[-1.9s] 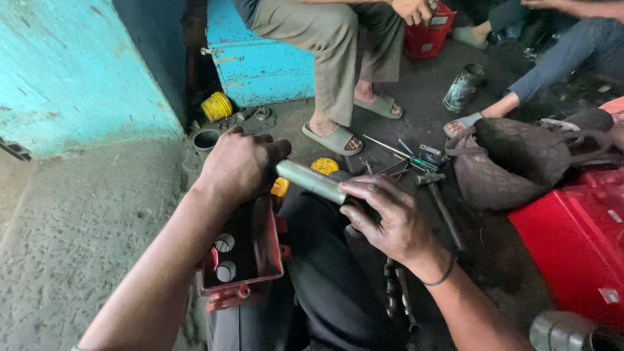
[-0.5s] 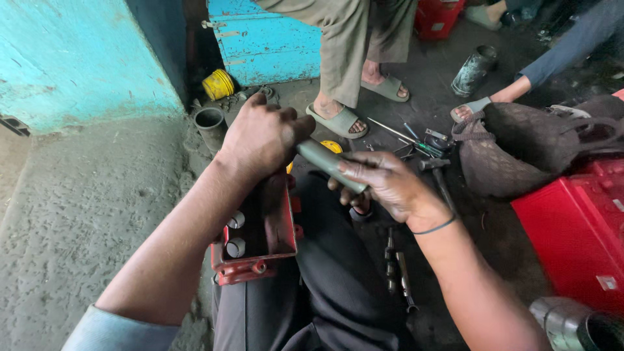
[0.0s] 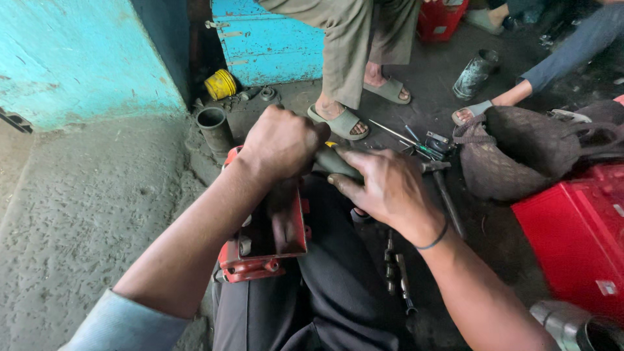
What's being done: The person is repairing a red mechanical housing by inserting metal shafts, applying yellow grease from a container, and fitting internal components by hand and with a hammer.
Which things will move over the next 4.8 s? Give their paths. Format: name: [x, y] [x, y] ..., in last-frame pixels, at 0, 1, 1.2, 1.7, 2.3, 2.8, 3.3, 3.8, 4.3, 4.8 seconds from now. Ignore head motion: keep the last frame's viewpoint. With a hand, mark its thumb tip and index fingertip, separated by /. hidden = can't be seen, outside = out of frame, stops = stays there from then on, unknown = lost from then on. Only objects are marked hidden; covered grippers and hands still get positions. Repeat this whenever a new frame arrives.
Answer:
red metal housing: [268, 226] [258, 229] [257, 228] [260, 230] [263, 225] [253, 218] [253, 218] [262, 214] [261, 224] [260, 221]
steel piston shaft with connecting rod: [333, 162] [323, 157] [332, 151] [361, 145] [389, 130] [353, 165] [326, 210] [286, 207] [288, 216] [294, 204]
left hand: [308, 159]/[310, 142] [304, 152]/[297, 151] [302, 157]/[295, 151] [312, 160]/[301, 153] [320, 164]/[319, 137] [263, 90]/[243, 88] [244, 101]/[236, 108] [269, 161]/[266, 137] [278, 175]/[286, 146] [289, 158]/[301, 140]
right hand: [337, 179]/[341, 151] [322, 170]/[324, 137] [354, 174]/[329, 150] [406, 144]/[410, 129] [374, 134]/[364, 128] [372, 163]/[352, 171] [365, 225]/[345, 194] [300, 219]/[295, 199] [291, 228]/[289, 210] [297, 220]/[302, 205]

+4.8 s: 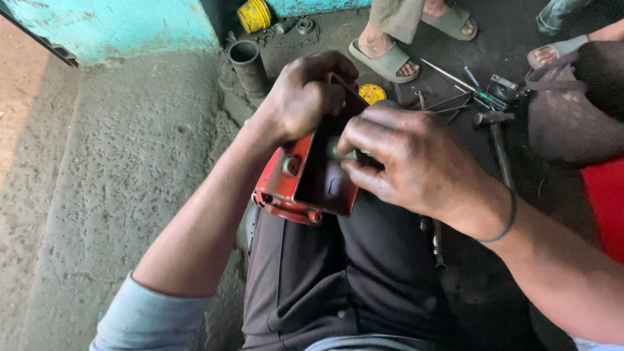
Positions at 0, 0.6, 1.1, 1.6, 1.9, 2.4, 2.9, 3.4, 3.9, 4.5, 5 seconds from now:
red metal housing: [310, 161] [310, 169] [310, 178] [305, 179] [306, 178] [302, 176] [300, 178] [293, 180] [304, 172] [294, 171] [290, 172]
steel piston shaft with connecting rod: [341, 151] [333, 152] [319, 160] [316, 163] hidden hidden hidden hidden [331, 158] [329, 153] [325, 150]
left hand: [336, 100]/[352, 79] [348, 106]/[365, 100] [353, 113]/[369, 107] [352, 116]/[371, 111] [356, 118]/[374, 111] [360, 99]/[369, 107] [362, 94]/[368, 109] [363, 90]/[363, 110] [346, 103]/[359, 103] [344, 106]/[360, 103] [356, 85]/[357, 107]
right hand: [343, 170]/[351, 153] [336, 160]/[349, 141] [328, 172]/[340, 159] [323, 172]/[335, 160] [323, 168]/[332, 158] [316, 162]/[333, 151] [317, 170]/[331, 164] [310, 158]/[326, 154] [333, 190]/[334, 137] [306, 161]/[334, 146] [306, 159]/[322, 145]

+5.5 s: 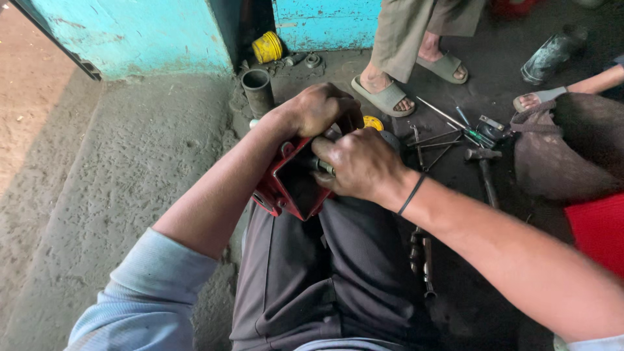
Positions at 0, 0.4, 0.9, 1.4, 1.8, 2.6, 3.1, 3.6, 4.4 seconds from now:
right hand: [314, 176]/[321, 156] [312, 180]/[323, 160] [310, 173]/[327, 167] [315, 160]/[319, 163] [313, 170]/[325, 169] [299, 164]/[298, 166] [304, 162]/[305, 150] [297, 161]/[300, 155] [316, 169]/[324, 169]

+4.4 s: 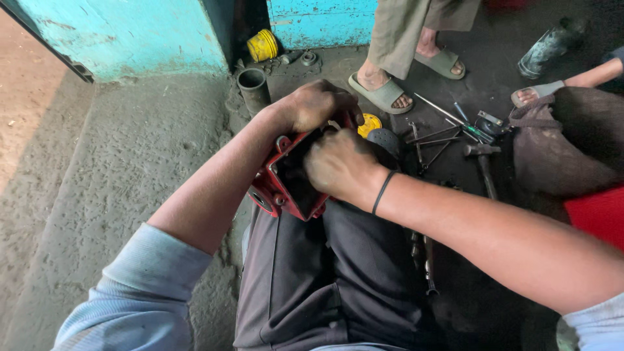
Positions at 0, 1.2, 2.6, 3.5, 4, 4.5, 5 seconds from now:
right hand: [315, 167]/[323, 168] [293, 162]/[303, 156] [321, 153]/[325, 156] [314, 161]/[318, 158] [296, 157]/[295, 152] [304, 168]/[306, 166] [299, 162]/[296, 152]

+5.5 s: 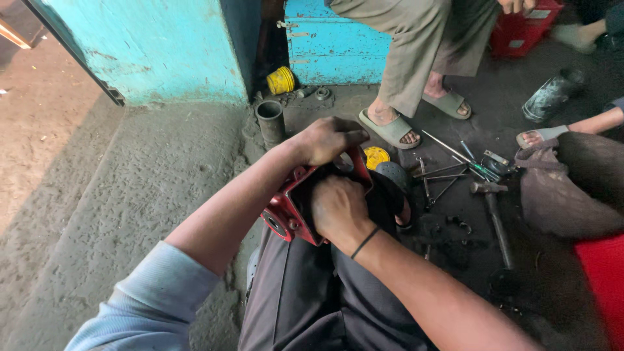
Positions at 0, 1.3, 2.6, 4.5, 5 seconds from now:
red metal housing: [312, 195] [315, 173] [311, 173] [298, 180] [306, 172]
left hand: [360, 139]/[362, 141] [288, 178]/[281, 152] [275, 176]/[278, 140] [261, 191]/[256, 157] unknown
right hand: [321, 204]/[322, 200] [350, 110]/[337, 132] [355, 173]/[354, 166] [445, 255]/[446, 251] [470, 331]/[469, 336]

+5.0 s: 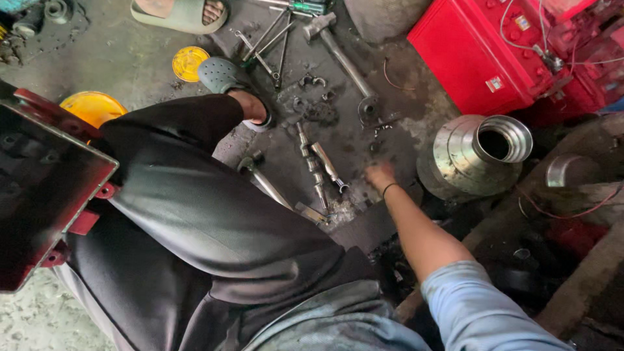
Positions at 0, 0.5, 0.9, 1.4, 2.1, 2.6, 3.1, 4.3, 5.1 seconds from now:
red metal housing: outside outside outside outside [9, 193] [43, 197] [13, 187] outside outside
steel piston shaft with connecting rod: [329, 167] [327, 155] [313, 160] outside outside outside outside outside outside
right hand: [363, 170]/[365, 173] [332, 176]/[344, 172] [316, 162]/[314, 170] [138, 8]/[117, 6] outside outside outside [141, 94]/[127, 97] [147, 90]/[130, 86]

